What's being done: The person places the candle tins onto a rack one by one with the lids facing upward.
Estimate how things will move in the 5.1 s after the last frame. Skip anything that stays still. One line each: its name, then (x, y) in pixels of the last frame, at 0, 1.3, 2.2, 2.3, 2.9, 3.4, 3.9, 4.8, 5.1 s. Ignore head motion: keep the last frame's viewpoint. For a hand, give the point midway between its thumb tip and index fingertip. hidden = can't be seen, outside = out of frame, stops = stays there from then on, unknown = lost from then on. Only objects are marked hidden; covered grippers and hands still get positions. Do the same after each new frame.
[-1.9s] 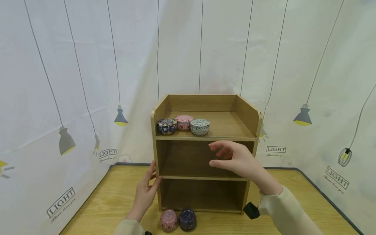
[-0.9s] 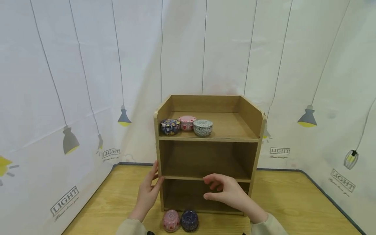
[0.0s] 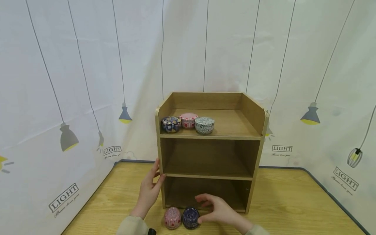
purple patterned candle tin: (191, 218) (191, 218) (192, 218) (192, 218) (193, 217) (193, 217) (194, 215) (194, 212) (194, 211)
right hand: (196, 203) (190, 210) (188, 213) (188, 213) (189, 213) (190, 212) (190, 210) (191, 207) (191, 206)

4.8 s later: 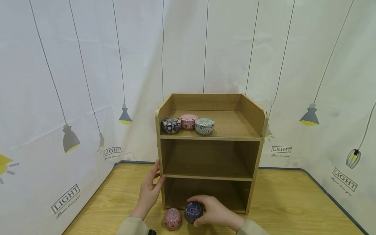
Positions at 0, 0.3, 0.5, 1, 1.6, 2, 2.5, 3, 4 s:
purple patterned candle tin: (194, 212) (194, 211) (194, 211) (194, 211) (194, 209) (194, 208) (194, 207) (193, 205) (193, 201)
right hand: (191, 208) (191, 207) (192, 206) (190, 206) (191, 205) (191, 205) (191, 203) (190, 201) (190, 197)

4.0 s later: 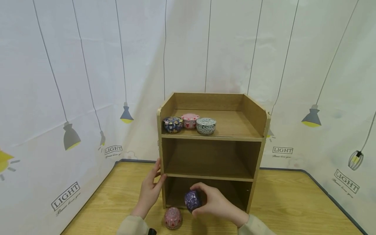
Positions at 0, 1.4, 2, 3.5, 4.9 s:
purple patterned candle tin: (193, 200) (194, 197) (194, 194) (196, 188) (199, 177)
right hand: (191, 197) (190, 194) (190, 191) (192, 182) (196, 174)

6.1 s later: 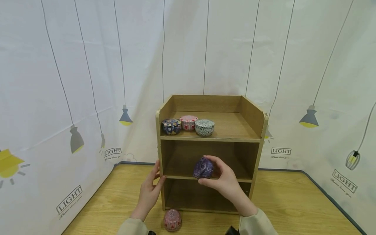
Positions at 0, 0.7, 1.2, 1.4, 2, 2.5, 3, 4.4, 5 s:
purple patterned candle tin: (203, 169) (207, 164) (209, 160) (211, 159) (215, 155) (217, 152) (220, 148) (227, 139) (229, 134)
right hand: (201, 166) (205, 161) (207, 158) (208, 157) (212, 153) (215, 151) (218, 148) (225, 138) (227, 132)

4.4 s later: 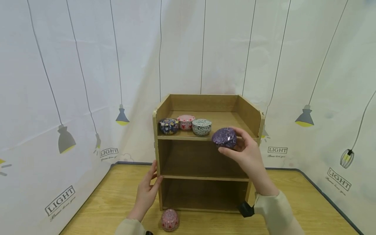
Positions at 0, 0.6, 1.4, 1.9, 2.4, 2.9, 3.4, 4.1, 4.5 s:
purple patterned candle tin: (224, 138) (227, 133) (228, 129) (227, 126) (225, 125) (224, 124) stops
right hand: (222, 137) (224, 132) (226, 127) (225, 124) (224, 122) stops

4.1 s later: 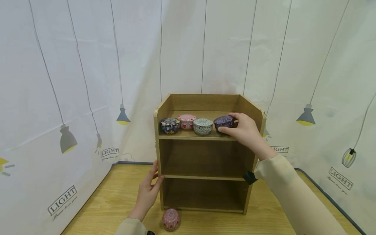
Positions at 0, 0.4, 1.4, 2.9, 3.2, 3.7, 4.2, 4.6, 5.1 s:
right hand: (222, 121) (223, 120) (219, 121) (228, 124) (228, 130) (213, 152) (191, 176) (182, 193) (177, 203)

